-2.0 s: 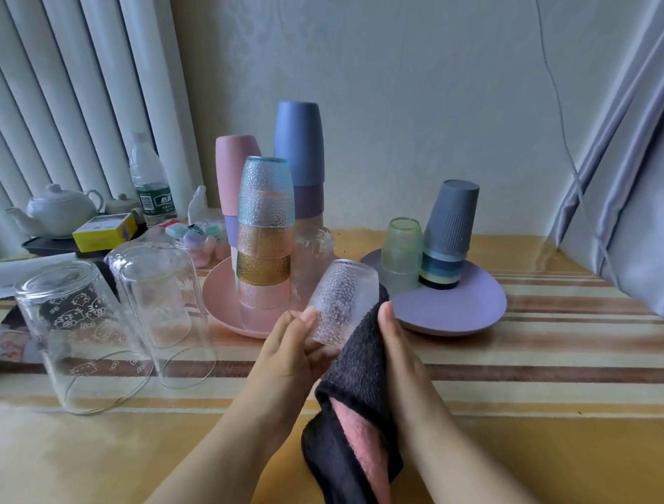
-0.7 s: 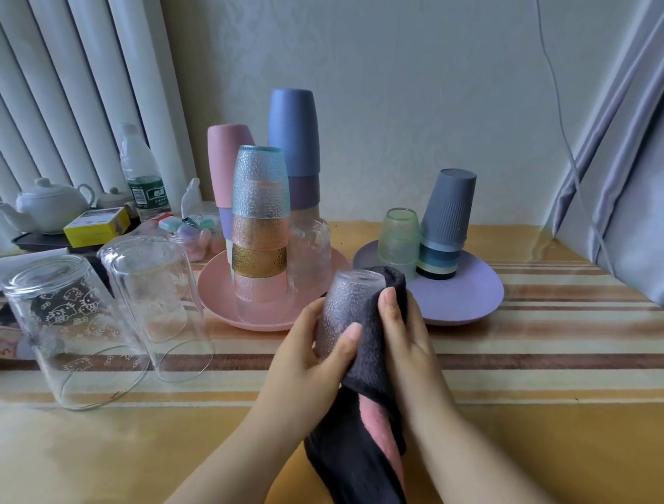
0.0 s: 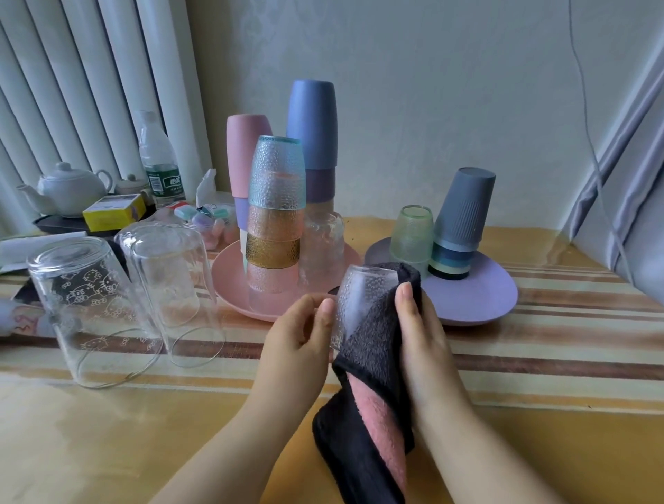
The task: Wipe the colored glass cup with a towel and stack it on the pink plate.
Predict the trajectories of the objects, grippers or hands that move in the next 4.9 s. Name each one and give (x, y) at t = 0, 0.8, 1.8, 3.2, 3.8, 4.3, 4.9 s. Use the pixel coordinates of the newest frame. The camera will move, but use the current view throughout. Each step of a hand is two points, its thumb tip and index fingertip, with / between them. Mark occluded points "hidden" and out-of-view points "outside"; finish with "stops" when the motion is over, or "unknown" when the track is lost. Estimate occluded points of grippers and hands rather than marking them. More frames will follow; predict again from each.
black and pink towel: (370, 395) (370, 400) (369, 392) (365, 398) (369, 397) (404, 368) (421, 356)
clear textured glass cup: (363, 307) (365, 304) (358, 302) (277, 286) (262, 320) (254, 329) (254, 329)
left hand: (331, 296)/(343, 310) (333, 298)/(339, 307) (324, 299)/(333, 290) (309, 294)/(255, 261) (284, 315)/(242, 293) (365, 301)/(353, 272) (431, 248)/(389, 227)
right hand: (401, 283)/(382, 270) (391, 282)/(369, 269) (398, 287)/(378, 280) (365, 311)/(363, 321) (373, 303)/(368, 297) (435, 283)/(423, 295) (462, 281)/(454, 294)

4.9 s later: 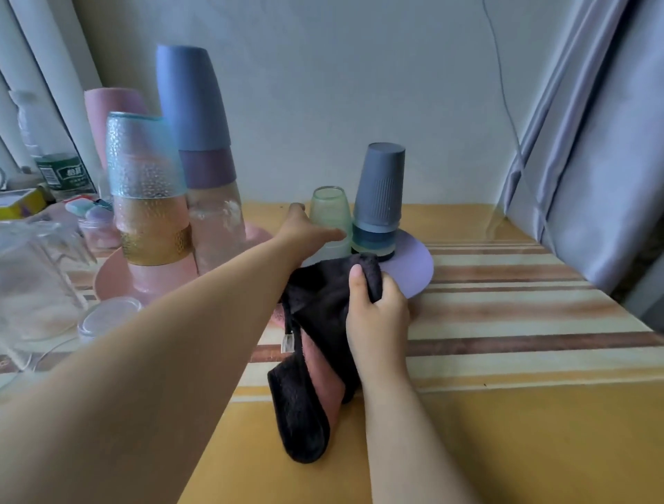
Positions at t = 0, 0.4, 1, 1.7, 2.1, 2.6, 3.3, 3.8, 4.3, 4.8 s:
black and pink towel: (314, 348) (315, 354) (311, 351) (285, 372) (239, 381) (234, 402) (251, 392) (258, 400) (244, 399) (257, 403)
green textured glass cup: (331, 214) (333, 209) (300, 183) (222, 285) (207, 290) (224, 294) (237, 293) (234, 303) (228, 295) (227, 309)
left hand: (344, 230)/(306, 210) (350, 234)/(319, 217) (325, 212)/(289, 190) (238, 319)/(211, 283) (222, 309)/(216, 282) (219, 309)/(220, 280) (181, 295)/(211, 288) (201, 300)/(256, 299) (196, 289)/(204, 287) (191, 301)/(249, 300)
right hand: (358, 265)/(351, 279) (351, 266)/(344, 276) (348, 263)/(342, 277) (303, 248)/(270, 259) (262, 253)/(196, 266) (260, 275)/(256, 243) (264, 266)/(272, 250) (271, 262)/(217, 277) (259, 268)/(254, 250) (268, 269)/(213, 275)

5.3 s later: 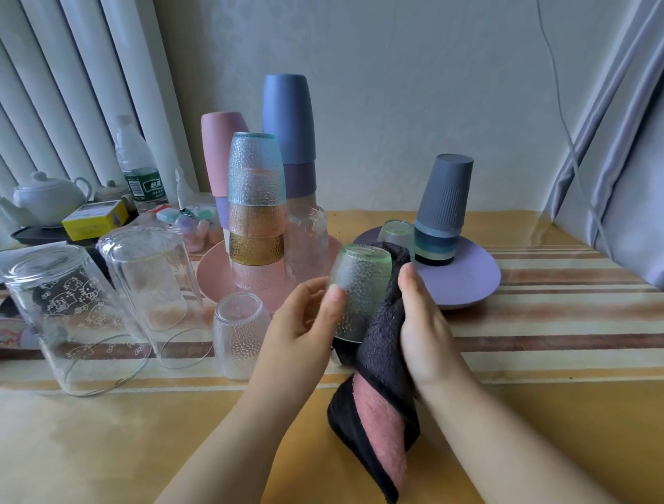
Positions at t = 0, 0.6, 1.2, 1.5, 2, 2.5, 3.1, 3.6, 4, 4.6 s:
black and pink towel: (379, 376) (393, 377) (377, 381) (380, 386) (384, 380) (390, 381) (394, 387) (388, 390) (386, 396) (384, 388)
green textured glass cup: (359, 292) (355, 305) (347, 294) (347, 302) (349, 301) (344, 308) (344, 317) (336, 289) (336, 302) (314, 271)
left hand: (348, 285)/(349, 285) (366, 320)/(360, 288) (323, 276)/(334, 283) (370, 316)/(360, 281) (342, 305)/(339, 280) (378, 334)/(349, 281) (372, 347)/(355, 295) (336, 292)/(327, 263) (366, 311)/(352, 282) (349, 299)/(301, 236)
right hand: (399, 262)/(356, 255) (388, 266)/(344, 263) (380, 267)/(358, 264) (382, 273)/(364, 273) (384, 269)/(348, 265) (380, 270)/(357, 268) (370, 274)/(345, 276) (379, 278)/(349, 275) (370, 275)/(349, 253) (375, 280)/(357, 298)

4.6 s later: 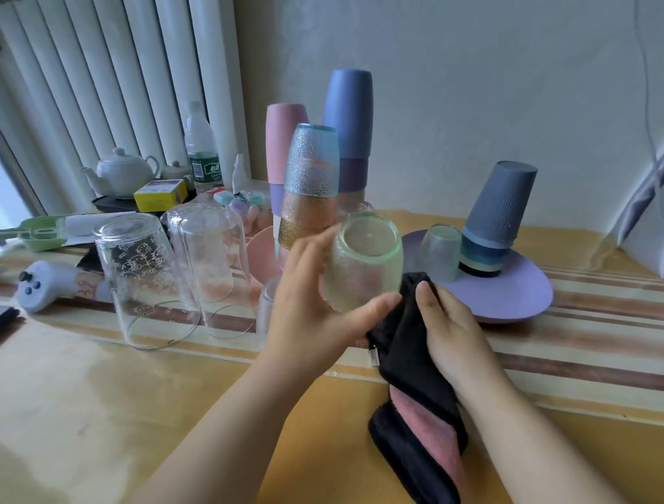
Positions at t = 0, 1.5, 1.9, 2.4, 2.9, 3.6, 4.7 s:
black and pink towel: (416, 390) (454, 357) (460, 362) (457, 360) (458, 376) (425, 379) (434, 379)
green textured glass cup: (363, 264) (283, 290) stops
green textured glass cup: (439, 253) (439, 253) (439, 253) (458, 222) (407, 312) (394, 295) (402, 299)
left hand: (395, 295)/(353, 229) (435, 272)/(429, 249) (459, 253)/(418, 222) (481, 236)/(450, 203) (440, 334)/(402, 286) (395, 301)/(404, 278) (381, 277)/(414, 286)
right hand: (419, 282)/(398, 297) (504, 279)/(485, 284) (505, 281)/(512, 313) (504, 278)/(505, 309) (479, 271)/(479, 305) (433, 271)/(399, 267) (439, 269)/(396, 279)

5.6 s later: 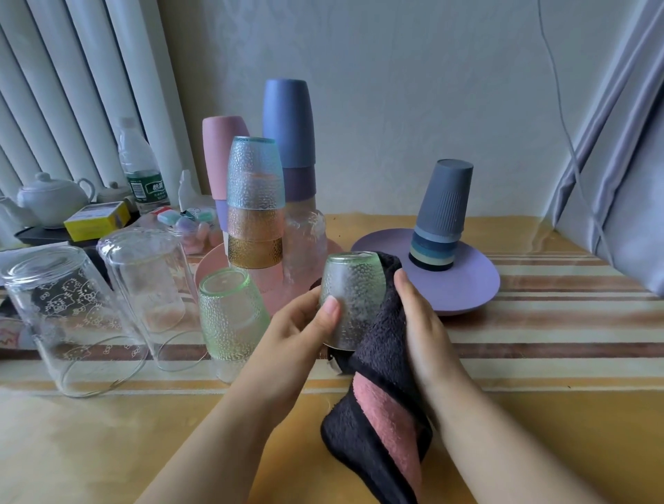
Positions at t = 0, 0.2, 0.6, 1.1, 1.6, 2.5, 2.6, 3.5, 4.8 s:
black and pink towel: (382, 379) (379, 384) (370, 391) (396, 386) (378, 384) (369, 398) (368, 395) (392, 380) (373, 395)
green textured glass cup: (352, 300) (344, 292) (339, 294) (354, 314) (353, 302) (332, 296) (333, 297) (357, 332) (235, 233)
left hand: (343, 299)/(357, 295) (315, 276)/(332, 281) (321, 281)/(326, 276) (341, 305)/(366, 307) (363, 307)/(354, 285) (333, 285)/(334, 275) (357, 304)/(342, 279) (369, 328)/(355, 300) (282, 241)/(208, 218)
right hand: (385, 273)/(354, 278) (375, 271)/(351, 273) (378, 280)/(354, 279) (390, 269)/(366, 265) (391, 272)/(375, 277) (364, 285)/(348, 268) (370, 286)/(349, 269) (416, 261)/(403, 293) (369, 293)/(360, 289)

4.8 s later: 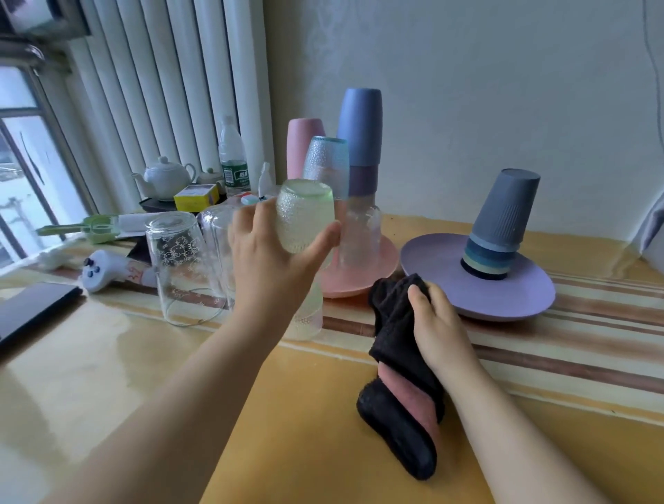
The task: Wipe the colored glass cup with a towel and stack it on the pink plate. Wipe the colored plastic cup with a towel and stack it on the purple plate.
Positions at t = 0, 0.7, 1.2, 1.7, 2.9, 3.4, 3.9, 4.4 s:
black and pink towel: (404, 374) (406, 368) (479, 343) (477, 344) (473, 339) (481, 338) (412, 352) (442, 365)
green textured glass cup: (305, 216) (303, 255) stops
gray ribbed plastic cup: (507, 206) (507, 206) (507, 206) (507, 207) (524, 145) (440, 259) (398, 266) (435, 281)
left hand: (343, 223)/(288, 200) (339, 262)/(306, 222) (491, 233)/(464, 214) (521, 237)/(495, 211) (545, 183)/(508, 154) (459, 286)/(422, 257) (407, 298)/(404, 274) (415, 288)/(414, 270)
right hand: (412, 283)/(405, 280) (424, 280)/(423, 275) (541, 280)/(527, 282) (536, 278)/(525, 275) (537, 277)/(524, 276) (523, 262)/(506, 261) (421, 251)/(437, 223) (481, 262)/(452, 271)

